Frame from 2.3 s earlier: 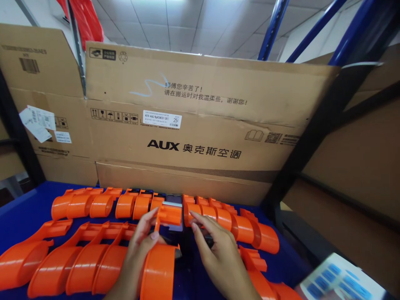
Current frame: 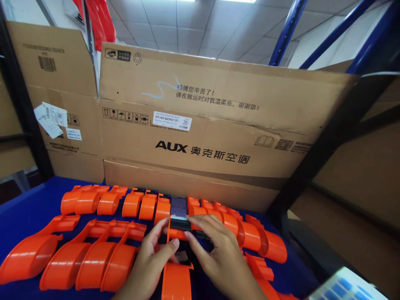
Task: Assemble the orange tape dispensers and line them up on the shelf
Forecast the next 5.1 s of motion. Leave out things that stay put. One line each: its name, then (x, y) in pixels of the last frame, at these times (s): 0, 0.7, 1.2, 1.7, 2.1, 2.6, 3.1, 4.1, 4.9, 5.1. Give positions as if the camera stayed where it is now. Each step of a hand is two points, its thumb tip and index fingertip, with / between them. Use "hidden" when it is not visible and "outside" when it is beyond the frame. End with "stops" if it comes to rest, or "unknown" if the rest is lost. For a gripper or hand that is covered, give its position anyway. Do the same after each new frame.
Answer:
orange tape dispenser body: (176, 270) (173, 275) (173, 275) (173, 272) (174, 276) (174, 276) (174, 272) (173, 273) (181, 289) (179, 289)
black plastic cutter piece: (181, 225) (179, 227) (180, 229) (179, 228) (180, 232) (178, 232) (176, 228) (176, 229) (185, 242) hidden
small blue side cap: hidden hidden hidden (204, 222) (202, 226) (206, 226) (196, 227) (190, 241) (193, 258) (184, 251)
left hand: (178, 236)/(173, 216) (179, 235)/(174, 220) (179, 234)/(176, 219) (179, 234)/(174, 219) (181, 236)/(177, 223) (181, 237)/(177, 225) (179, 232)/(177, 223) (179, 233)/(176, 223) (193, 266)/(192, 229) (190, 251)/(190, 231)
right hand: (192, 230)/(186, 217) (198, 244)/(197, 242) (204, 229)/(195, 226) (205, 223)/(208, 208) (200, 225)/(200, 220) (201, 222)/(201, 217) (199, 227)/(196, 220) (189, 243)/(193, 253) (196, 241)/(191, 227) (188, 240)/(191, 237)

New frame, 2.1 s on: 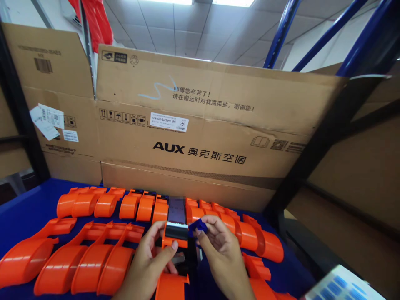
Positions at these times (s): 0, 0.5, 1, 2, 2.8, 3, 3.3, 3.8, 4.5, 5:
orange tape dispenser body: (171, 277) (170, 277) (171, 273) (170, 274) (178, 290) (175, 289) (168, 285) (164, 278) (177, 285) (181, 278)
black plastic cutter piece: (177, 232) (175, 233) (173, 229) (173, 230) (182, 242) hidden hidden hidden hidden hidden
small blue side cap: (198, 227) (202, 226) (193, 227) (187, 242) (189, 258) (181, 251) (172, 242) (156, 233) (173, 248) (168, 246)
long blue handle cover: hidden hidden hidden hidden hidden hidden hidden hidden (197, 259) (194, 249)
left hand: (177, 237)/(174, 224) (178, 238)/(174, 226) (176, 233)/(174, 224) (175, 234)/(173, 224) (189, 267)/(189, 229) (186, 252)/(187, 231) (175, 239)/(181, 227) (160, 228)/(173, 219) (172, 245)/(182, 233) (167, 244)/(173, 223)
right hand: (197, 225)/(197, 220) (197, 222)/(197, 217) (195, 227)/(193, 220) (186, 243)/(190, 253) (192, 241)/(188, 227) (185, 240)/(188, 238) (197, 230)/(190, 235) (191, 271)/(193, 280) (199, 228)/(204, 241) (191, 237)/(195, 240)

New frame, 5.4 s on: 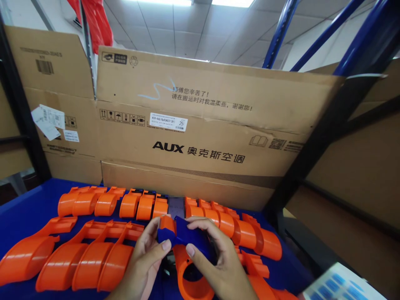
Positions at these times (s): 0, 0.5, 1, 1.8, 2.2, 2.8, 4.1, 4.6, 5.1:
orange tape dispenser body: (187, 263) (184, 266) (175, 227) (184, 253) (151, 221) (112, 189) (112, 205) stops
orange tape dispenser body: (106, 203) (106, 203) (106, 203) (106, 203) (106, 203) (106, 203) hidden (190, 256) (192, 268)
small blue side cap: (164, 238) (162, 242) (172, 225) (186, 204) (168, 184) (128, 182) hidden hidden hidden
long blue handle cover: (194, 238) (190, 241) (183, 243) (194, 229) (171, 212) hidden hidden hidden hidden
left hand: (168, 238)/(167, 219) (162, 243)/(162, 215) (170, 233)/(162, 216) (186, 285)/(184, 241) (146, 239)/(147, 218) (119, 194)/(110, 179) unknown
right hand: (190, 242)/(190, 226) (187, 251)/(188, 220) (184, 253)/(181, 223) (197, 227)/(192, 217) (205, 225)/(189, 217) (216, 215)/(196, 214) (214, 216)/(195, 220) (199, 218)/(194, 223) (197, 220)/(194, 231)

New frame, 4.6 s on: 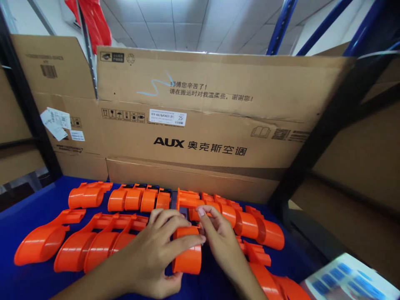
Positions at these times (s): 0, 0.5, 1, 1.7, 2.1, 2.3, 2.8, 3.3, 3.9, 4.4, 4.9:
orange tape dispenser body: (188, 240) (189, 250) (162, 244) (163, 244) (163, 244) (162, 244) (164, 247) (167, 248) (169, 246) (173, 247) (174, 248)
serrated metal blade: hidden hidden hidden hidden hidden hidden (197, 228) (200, 215) (200, 206) (195, 206) (185, 207)
left hand: (175, 266)/(205, 237) (182, 219)/(185, 204) (167, 212)/(166, 219) (167, 212)/(165, 206) (168, 212)/(167, 208) (168, 211)/(167, 208) (170, 214)/(167, 204) (173, 218)/(172, 207) (173, 217)/(173, 208) (174, 216)/(174, 205) (178, 221)/(179, 208)
right hand: (199, 208)/(195, 214) (197, 210)/(195, 220) (190, 242)/(183, 243) (192, 237)/(189, 244) (193, 232)/(189, 236) (193, 230)/(190, 236) (203, 211)/(202, 222) (207, 205)/(206, 200) (205, 205)/(206, 201) (199, 210)/(198, 210) (198, 226)/(190, 204)

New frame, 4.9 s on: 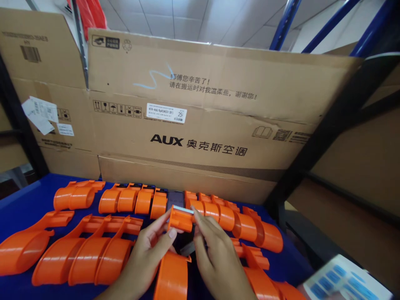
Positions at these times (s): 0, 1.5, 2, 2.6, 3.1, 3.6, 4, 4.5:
orange tape dispenser body: (173, 264) (155, 264) (156, 265) (158, 263) (165, 261) (171, 264) (171, 265) (155, 256)
serrated metal blade: (183, 210) (173, 204) (175, 205) (175, 204) (177, 207) (177, 209) (177, 210) (157, 196)
black plastic cutter piece: hidden hidden hidden hidden (201, 205) (183, 216) (180, 218) (157, 202)
left hand: (176, 226)/(175, 210) (164, 214)/(165, 216) (164, 217)/(167, 210) (164, 217)/(167, 210) (167, 220)/(167, 208) (171, 225)/(167, 211) (174, 227)/(170, 211) (158, 215)/(158, 210)
right hand: (196, 231)/(188, 207) (173, 251)/(174, 251) (169, 252)/(163, 236) (168, 249)/(162, 242) (202, 213)/(200, 199) (189, 223)/(187, 212) (187, 223)/(185, 212) (185, 228)/(180, 220)

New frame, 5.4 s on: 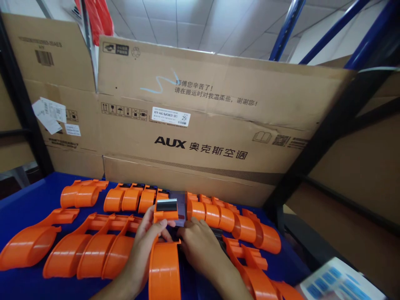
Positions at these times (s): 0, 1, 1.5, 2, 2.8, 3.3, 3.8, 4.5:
orange tape dispenser body: (164, 259) (170, 258) (171, 262) (172, 261) (169, 264) (173, 275) (168, 270) (179, 277)
serrated metal blade: (167, 201) (174, 206) (177, 212) (176, 212) (184, 218) hidden hidden hidden
black plastic cutter piece: (167, 207) (173, 211) (177, 218) (176, 218) (181, 225) (181, 227) hidden hidden
small blue side cap: hidden hidden (198, 222) (197, 226) (195, 233) (186, 235) (171, 222) (183, 241)
left hand: (167, 217)/(167, 212) (172, 222)/(170, 214) (177, 225)/(179, 222) (178, 222)/(178, 218) (182, 227)/(181, 212) (186, 235)/(190, 222) (169, 220)/(179, 223) (180, 234)/(190, 227)
right hand: (185, 235)/(181, 240) (201, 233)/(196, 232) (199, 223)/(199, 218) (191, 230)/(196, 240) (201, 226)/(197, 215) (189, 224)/(190, 223) (199, 258)/(200, 255) (201, 224)/(202, 231)

